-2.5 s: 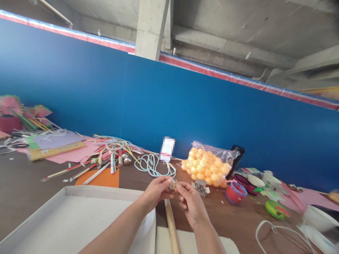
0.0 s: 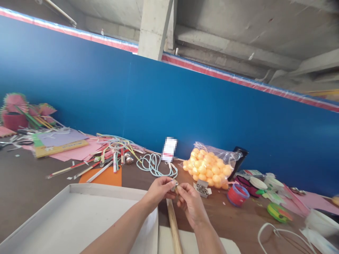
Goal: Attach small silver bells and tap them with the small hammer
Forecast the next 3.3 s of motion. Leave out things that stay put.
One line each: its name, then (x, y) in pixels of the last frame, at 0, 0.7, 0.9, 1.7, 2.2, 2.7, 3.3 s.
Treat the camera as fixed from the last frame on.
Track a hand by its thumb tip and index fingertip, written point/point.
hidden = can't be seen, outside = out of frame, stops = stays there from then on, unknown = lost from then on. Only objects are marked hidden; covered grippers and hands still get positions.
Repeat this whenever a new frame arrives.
small silver bell: (174, 187) (169, 178) (169, 177) (158, 167) stops
small wooden-handled hammer: (174, 226) (172, 217) (170, 217) (180, 200) (177, 201) (180, 203) (177, 200)
left hand: (175, 180)/(176, 183) (168, 172)/(171, 176) (171, 175)/(171, 176) (156, 165)/(157, 167) stops
right hand: (179, 186)/(180, 189) (170, 201)/(174, 199) (167, 211)/(170, 204) (175, 190)/(174, 185) (173, 192)/(172, 186) stops

